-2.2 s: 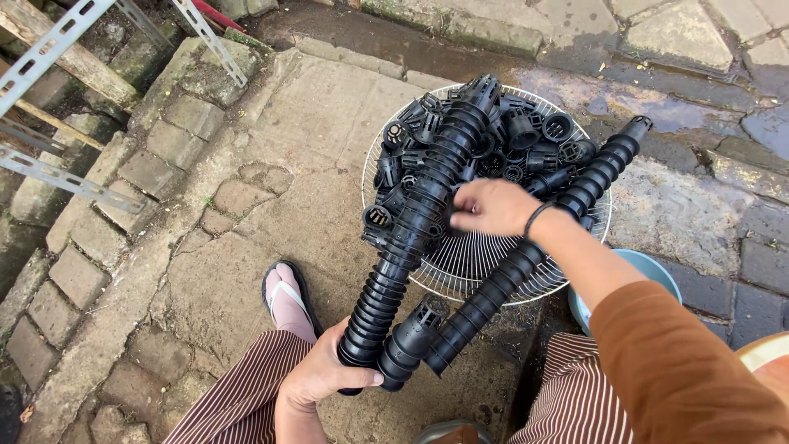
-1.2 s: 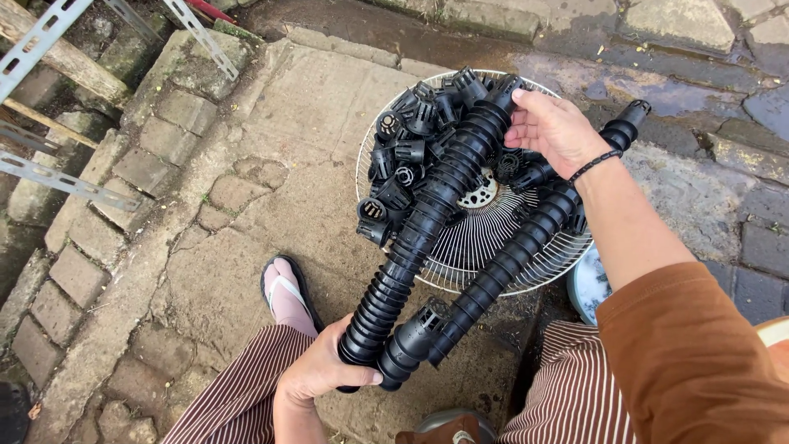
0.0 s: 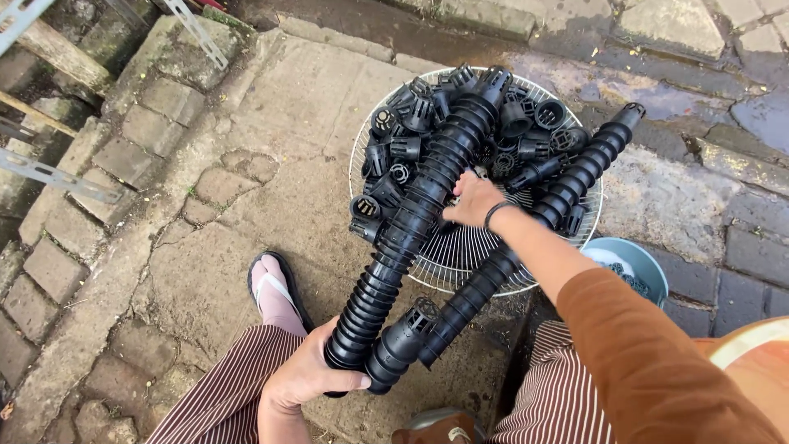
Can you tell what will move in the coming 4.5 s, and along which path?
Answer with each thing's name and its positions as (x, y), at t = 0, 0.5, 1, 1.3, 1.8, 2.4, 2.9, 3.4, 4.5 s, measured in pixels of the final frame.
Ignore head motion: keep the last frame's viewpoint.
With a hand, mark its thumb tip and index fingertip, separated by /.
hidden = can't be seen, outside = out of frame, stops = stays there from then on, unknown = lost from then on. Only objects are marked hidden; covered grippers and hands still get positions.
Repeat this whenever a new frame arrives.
long tightly nested stack of black net pots: (417, 222) (418, 223) (415, 222) (416, 222) (426, 226) (435, 236) (431, 260) (433, 256) (437, 248)
black slotted net pot: hidden (464, 209) (473, 182) (479, 165) (522, 79) (513, 119) hidden hidden hidden
left hand: (365, 383)/(373, 324) (370, 382)/(377, 321) (370, 379)/(377, 319) (369, 379)/(376, 317) (374, 380)/(381, 324) (373, 386)/(382, 333) (358, 384)/(374, 346) (355, 357)/(367, 342) (354, 313)/(367, 331)
right hand: (444, 212)/(461, 187) (481, 174)/(481, 166) (473, 214)/(444, 203) (478, 187)/(480, 167) (540, 73)/(519, 90) (510, 129)/(517, 117) (503, 174)/(517, 165) (446, 216)/(448, 200) (413, 346)/(390, 330)

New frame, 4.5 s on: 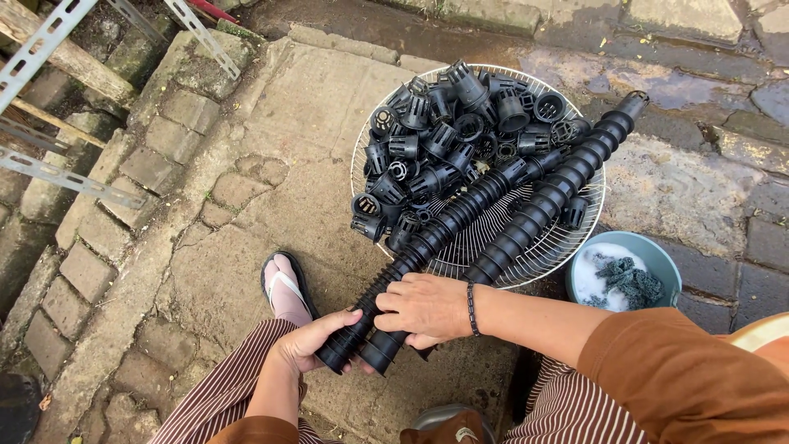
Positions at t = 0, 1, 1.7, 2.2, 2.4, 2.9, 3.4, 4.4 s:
long tightly nested stack of black net pots: (432, 242) (418, 250) (425, 234) (490, 217) stops
short stack of black net pots: (388, 338) (523, 157) (537, 130) (600, 109) (593, 114) (484, 173) (435, 255) (458, 230)
left hand: (357, 309)/(371, 327) (312, 286)/(335, 289) (324, 305)/(326, 301) (393, 289)/(393, 283) (391, 281)/(392, 274) (370, 257)/(340, 234) (447, 265)/(429, 230) (422, 236)/(431, 222)
right hand: (414, 340)/(390, 325) (523, 147)/(519, 151) (543, 117)/(535, 132) (610, 94)/(602, 103) (602, 102)/(599, 106) (492, 181)/(479, 170) (451, 268)/(441, 247) (503, 220)/(505, 182)

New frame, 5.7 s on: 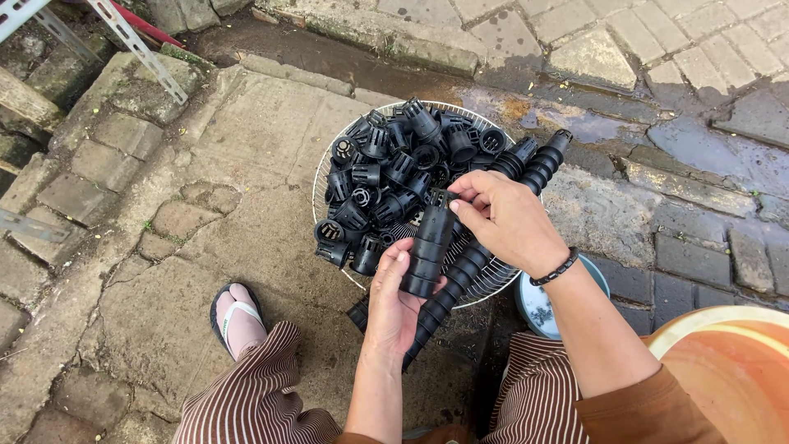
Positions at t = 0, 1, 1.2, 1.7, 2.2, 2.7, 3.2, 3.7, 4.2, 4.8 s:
short stack of black net pots: (430, 244) (413, 256) (406, 257) (400, 254) (396, 255) (401, 257) (412, 259) (417, 263) (422, 271) (418, 270)
black slotted net pot: hidden (456, 143) (456, 143) (456, 143) (456, 143) (456, 143) (456, 145) (424, 175) (428, 211) (427, 234)
left hand: (403, 252)/(413, 242) (403, 259)/(409, 241) (395, 260)/(401, 242) (381, 250)/(398, 236) (379, 247)/(395, 237) (386, 248)/(401, 239) (398, 248)/(414, 244) (404, 252)/(421, 243) stops
right hand: (455, 207)/(455, 190) (507, 155)/(501, 145) (485, 161)/(475, 150) (462, 164)/(461, 146) (471, 172)/(466, 163) (471, 158)/(470, 156) (464, 155)/(469, 149) (440, 200)/(446, 196) (445, 243)/(449, 239) (433, 216)/(428, 209)

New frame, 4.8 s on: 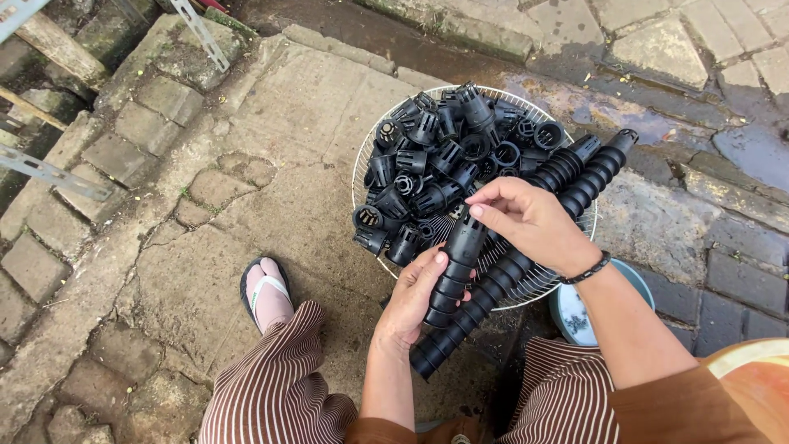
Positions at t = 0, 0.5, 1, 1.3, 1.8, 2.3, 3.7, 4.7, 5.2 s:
short stack of black net pots: (455, 269) (395, 244) (397, 248) (404, 252) (432, 257) (352, 239) (418, 260) (431, 254) (421, 249)
black slotted net pot: hidden (438, 196) (437, 197) (436, 197) (467, 180) (479, 190) (446, 192) hidden hidden
left hand: (443, 253)/(461, 244) (377, 234)/(395, 219) (377, 236)/(400, 227) (384, 237)/(407, 231) (413, 239)/(442, 243) (327, 236)/(355, 217) (408, 243)/(420, 238) (419, 239)/(432, 230) (408, 235)/(423, 228)
right hand: (477, 214)/(472, 205) (468, 194)/(466, 183) (442, 209)/(420, 192) (441, 213)/(436, 189) (485, 174)/(470, 163) (473, 196)/(485, 177) (468, 183)/(461, 174) (487, 118)/(502, 87) (477, 130)/(491, 112)

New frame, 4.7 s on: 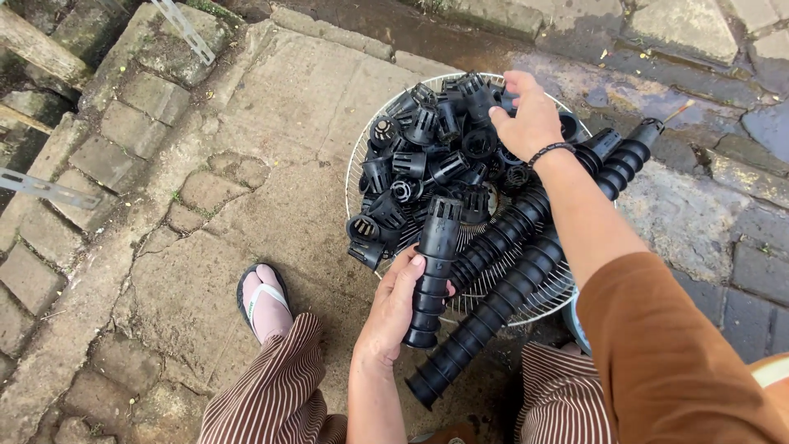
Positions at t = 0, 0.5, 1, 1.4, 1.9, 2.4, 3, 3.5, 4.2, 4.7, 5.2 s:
short stack of black net pots: (433, 271) (422, 267) (430, 266) (434, 269) (411, 251) (408, 249) (443, 263) (453, 272) (446, 270) (422, 256) (423, 260)
black slotted net pot: (481, 99) (482, 102) (502, 160) (485, 251) (458, 227) (511, 170) (487, 172) (467, 195) (443, 222) hidden hidden
left hand: (419, 257)/(434, 243) (406, 253)/(423, 241) (408, 252)/(430, 241) (441, 251)/(445, 237) (439, 245)/(422, 231) (438, 242)/(418, 232) (437, 241)/(448, 225) (455, 249)/(460, 237) (421, 242)/(457, 246) (397, 237)/(427, 235) (391, 239)/(433, 248)
right hand: (494, 111)/(511, 76) (483, 126)/(498, 104) (503, 162)/(485, 157) (474, 237)/(464, 227) (464, 227)/(453, 226) (504, 176)/(502, 173) (491, 179)/(484, 176) (476, 204)/(463, 188) (455, 238)/(447, 222) (488, 197)/(483, 188) (468, 217)/(450, 201)

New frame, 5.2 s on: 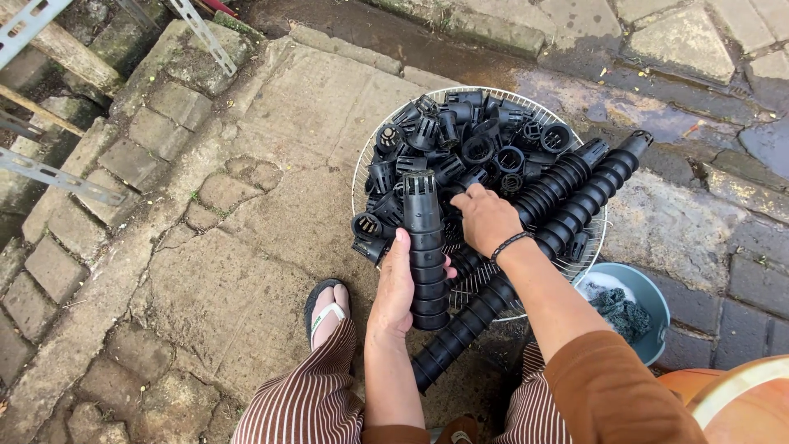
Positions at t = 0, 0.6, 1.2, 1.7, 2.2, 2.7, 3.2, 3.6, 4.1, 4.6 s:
short stack of black net pots: (427, 252) (413, 251) (417, 257) (415, 256) (409, 257) (438, 264) (442, 273) (418, 268) (388, 260) (392, 259)
black slotted net pot: (466, 185) (481, 160) (487, 171) hidden hidden hidden hidden hidden hidden hidden
black slotted net pot: hidden hidden (388, 139) (388, 139) (403, 140) (431, 193) (447, 218) hidden hidden hidden
black slotted net pot: hidden hidden hidden hidden hidden hidden hidden (472, 213) (449, 199) (417, 228)
left hand: (398, 231)/(436, 242) (385, 229)/(419, 221) (389, 229)/(418, 227) (384, 233)/(417, 228) (383, 235)/(415, 230) (417, 240)/(444, 228) (426, 241)/(444, 223) (407, 240)/(419, 226) (408, 244)/(380, 224) (412, 247)/(386, 225)
right hand: (470, 216)/(453, 202) (496, 162)/(497, 163) (496, 159)/(494, 142) (418, 162)/(406, 131) (416, 149)/(410, 143) (453, 221)/(451, 214) (469, 209)/(470, 171) (464, 217)/(468, 186) (456, 215)/(460, 191) (448, 221)/(438, 217)

